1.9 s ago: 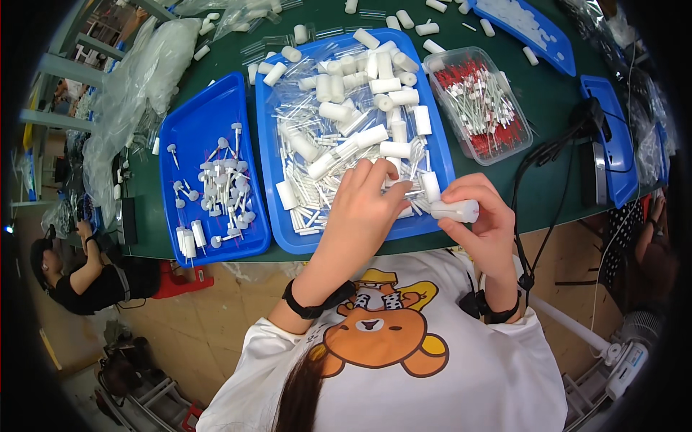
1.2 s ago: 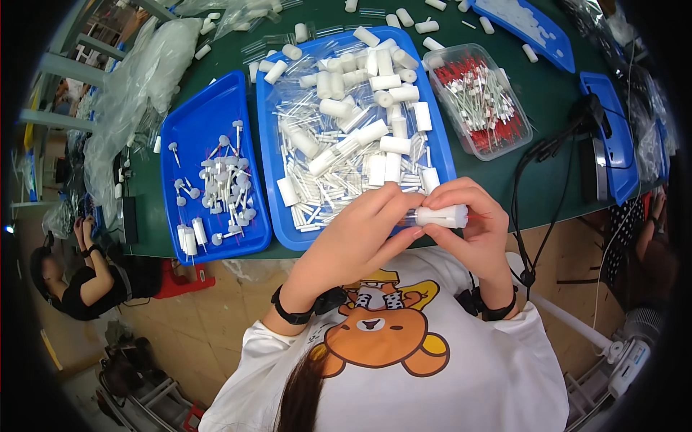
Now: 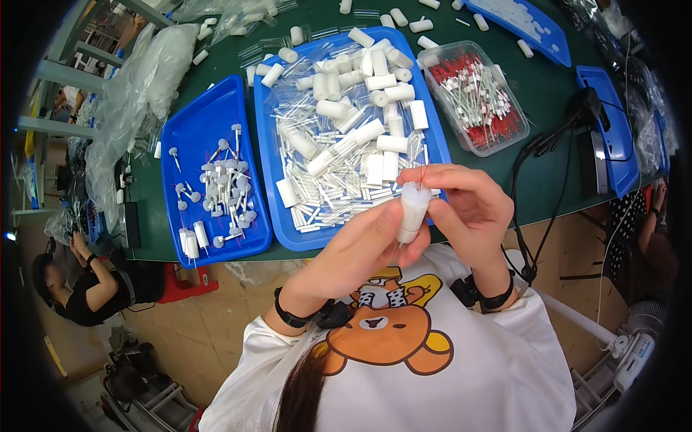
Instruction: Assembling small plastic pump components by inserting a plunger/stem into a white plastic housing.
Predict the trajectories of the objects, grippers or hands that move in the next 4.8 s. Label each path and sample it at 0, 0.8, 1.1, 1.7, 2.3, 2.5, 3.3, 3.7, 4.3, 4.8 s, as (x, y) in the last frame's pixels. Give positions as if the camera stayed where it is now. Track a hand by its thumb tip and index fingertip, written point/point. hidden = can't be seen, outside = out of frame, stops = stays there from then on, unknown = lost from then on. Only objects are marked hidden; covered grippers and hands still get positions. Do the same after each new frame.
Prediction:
white cylinder with wired cap: (412, 213) (410, 243) (416, 260) (419, 275) (411, 252) (410, 254) (411, 256) (409, 257) (408, 253) (397, 262)
clear plastic tube: (408, 231) (406, 260) (412, 275) hidden hidden hidden hidden hidden hidden hidden
left hand: (389, 199)/(429, 229) (407, 234)/(438, 239) (414, 249)/(435, 261) (417, 262)/(434, 268) (415, 250)/(426, 253) (415, 252)/(422, 260) (413, 256)/(428, 256) (412, 255)/(423, 257) (415, 251)/(422, 255) (387, 256)/(412, 257)
right hand: (424, 207)/(423, 183) (423, 236)/(424, 225) (431, 255)/(434, 245) (417, 285)/(426, 250) (399, 267)/(399, 251) (394, 264)/(396, 249) (399, 280)/(401, 252) (395, 278)/(401, 245) (397, 269)/(399, 246) (390, 290)/(395, 254)

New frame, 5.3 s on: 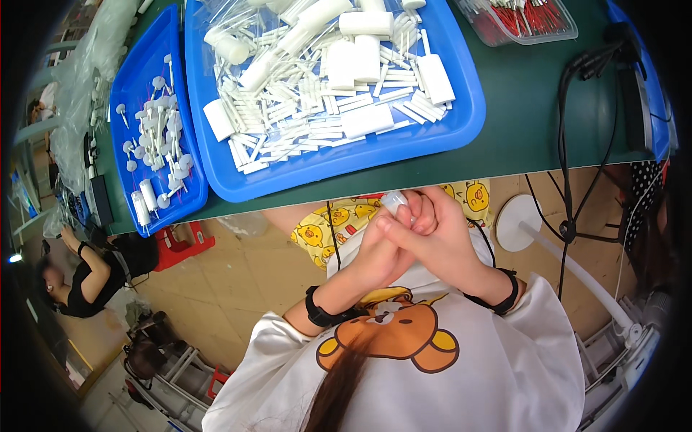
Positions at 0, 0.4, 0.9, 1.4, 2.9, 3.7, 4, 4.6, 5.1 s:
white cylinder with wired cap: (395, 203) (360, 257) (127, 214) (130, 191) stops
white cylindrical housing: (368, 120) (368, 120) (368, 120) (368, 120) hidden (385, 163) (412, 183) (421, 183) (422, 190)
gray-capped stem with red wires: hidden hidden hidden hidden (523, 151) (504, 158) (448, 199) (440, 175) (446, 170)
left hand: (400, 203)/(414, 221) (335, 247)/(407, 274) (130, 211)/(115, 205) (169, 203)/(161, 191) (385, 146)/(384, 107) (382, 162)/(390, 115) (412, 188)/(435, 145) (426, 195)/(433, 124) (439, 213)/(400, 147)
right hand: (381, 231)/(392, 185) (383, 324)/(368, 218) (350, 300)/(321, 263) (357, 282)/(335, 259) (562, 147)/(520, 97) (503, 164)/(493, 107) (424, 213)/(439, 158) (438, 171)/(438, 134) (462, 172)/(457, 147)

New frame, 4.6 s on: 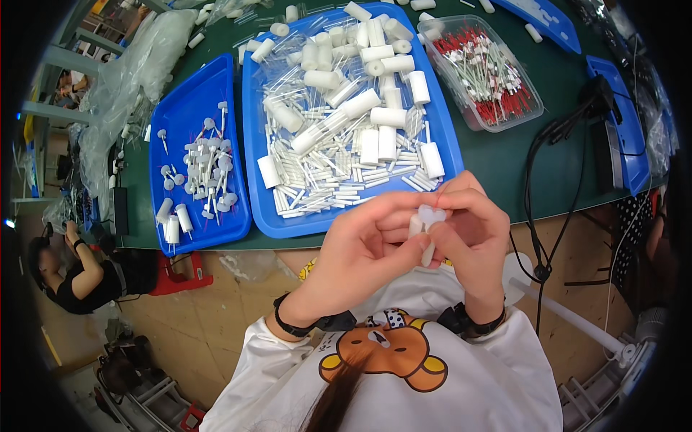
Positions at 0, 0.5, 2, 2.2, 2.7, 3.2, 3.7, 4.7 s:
white cylindrical housing: (418, 229) (419, 234) (491, 225) (469, 230) (442, 238) (428, 254) (411, 278) (404, 259)
gray-capped stem with red wires: (430, 225) (435, 222) (520, 235) (499, 235) (469, 235) (436, 234) (419, 257) (405, 246)
clear plastic tube: hidden hidden (423, 210) (423, 224) (417, 244) (422, 272) (405, 289) hidden
left hand: (421, 237)/(428, 193) (429, 248)/(407, 207) (419, 229)/(435, 183) (409, 239)/(438, 204) (422, 261)/(423, 227) (418, 264)/(438, 242) (407, 270)/(442, 249) (405, 266)/(420, 264)
right hand: (430, 222)/(430, 199) (446, 224)/(442, 208) (467, 252)/(503, 219) (449, 249)/(476, 219) (425, 260)/(436, 223) (443, 245)/(432, 213) (420, 268)/(429, 250) (401, 276)/(398, 257)

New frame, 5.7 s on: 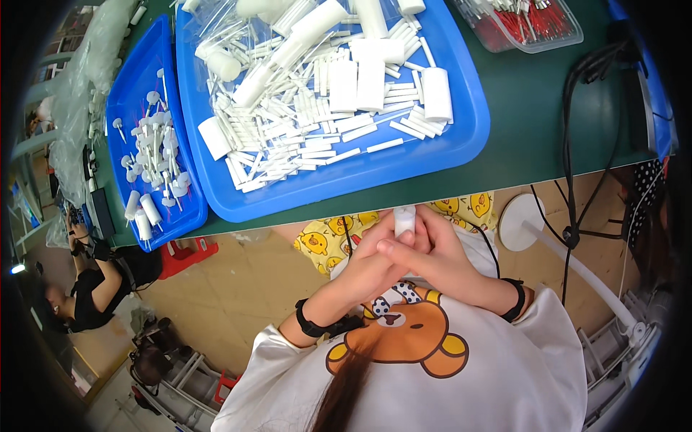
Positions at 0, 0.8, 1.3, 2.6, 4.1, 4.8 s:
white cylindrical housing: (404, 222) (405, 218) (398, 237) (342, 287) (148, 215) (148, 215)
gray-capped stem with red wires: (404, 211) (404, 214) (392, 223) (337, 263) (145, 203) (145, 203)
left hand: (405, 230)/(421, 228) (416, 228)/(426, 224) (393, 248)/(410, 240) (334, 279)/(405, 267) (137, 183)/(129, 182) (134, 177)/(128, 180)
right hand: (386, 245)/(383, 213) (394, 232)/(401, 200) (374, 264)/(377, 216) (358, 297)/(352, 244) (388, 221)/(389, 206) (388, 220)/(384, 211)

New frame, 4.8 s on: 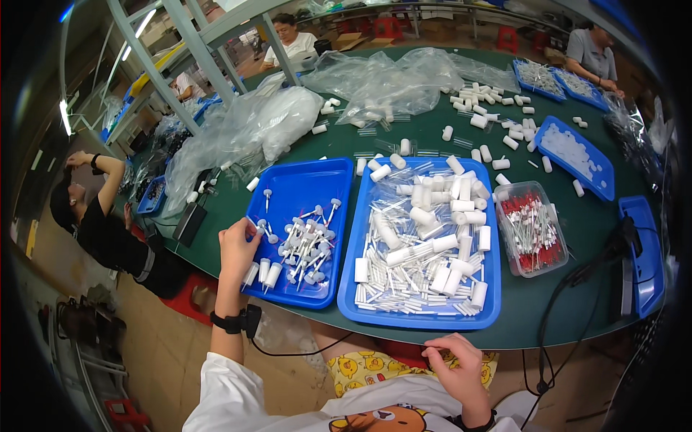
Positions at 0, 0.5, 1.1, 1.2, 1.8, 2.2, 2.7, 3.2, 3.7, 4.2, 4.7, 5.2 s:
white cylindrical housing: (453, 282) (453, 282) (454, 280) (452, 280) (453, 289) (470, 322) (475, 326) (470, 332) (471, 339) (473, 352) (481, 355) (467, 344)
gray-capped stem with red wires: (261, 225) (341, 289) (493, 350) (497, 350) (496, 343) (485, 333) (480, 322) (481, 325) (482, 328) (486, 345) (496, 355) (484, 349)
left hand: (257, 236)/(252, 233) (341, 290)/(346, 280) (456, 292)/(449, 275) (455, 287)/(450, 272) (459, 301)/(454, 273) (472, 330)/(477, 303) (470, 330)/(478, 312) (474, 338)/(475, 316) (473, 347)/(472, 327) (470, 363)/(473, 347) (449, 360)/(461, 341) (389, 309)/(402, 299)
right hand: (430, 351)/(431, 344) (428, 355)/(435, 340) (479, 354)/(496, 333) (481, 355)/(498, 333) (491, 351)/(501, 325) (477, 340)/(489, 314) (474, 327)/(485, 306) (483, 330)/(490, 311) (488, 332)/(488, 316) (484, 355)/(491, 337) (464, 368)/(482, 339) (455, 356)/(471, 334)

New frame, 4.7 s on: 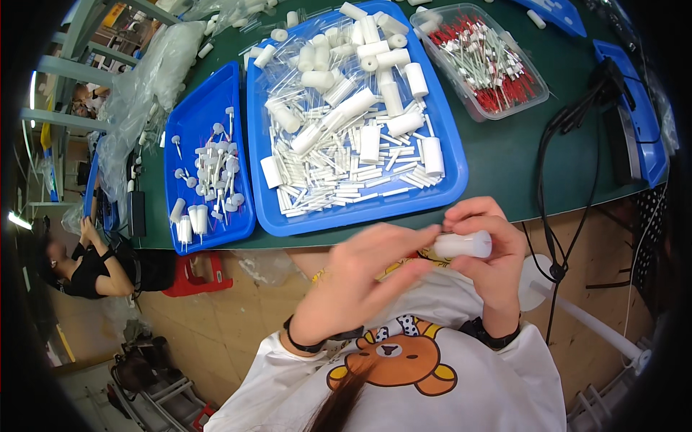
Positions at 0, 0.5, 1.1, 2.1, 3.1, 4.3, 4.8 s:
white cylindrical housing: (458, 246) (433, 235) (429, 240) (421, 262) (403, 248) (397, 281) (403, 263)
gray-capped stem with red wires: (481, 244) (459, 239) (457, 241) (447, 259) (413, 229) (400, 268) (405, 248)
clear plastic tube: hidden hidden (345, 220) (394, 266) (392, 266) hidden hidden
left hand: (414, 263)/(423, 232) (319, 211)/(327, 193) (342, 233)/(356, 205) (402, 282)/(396, 259) (385, 238)/(417, 245) (399, 274)/(426, 273) (404, 253)/(421, 256)
right hand: (441, 269)/(453, 225) (423, 254)/(433, 220) (419, 258)/(427, 226) (412, 280)/(411, 255) (418, 240)/(414, 210) (424, 284)/(422, 247) (387, 289)/(390, 251)

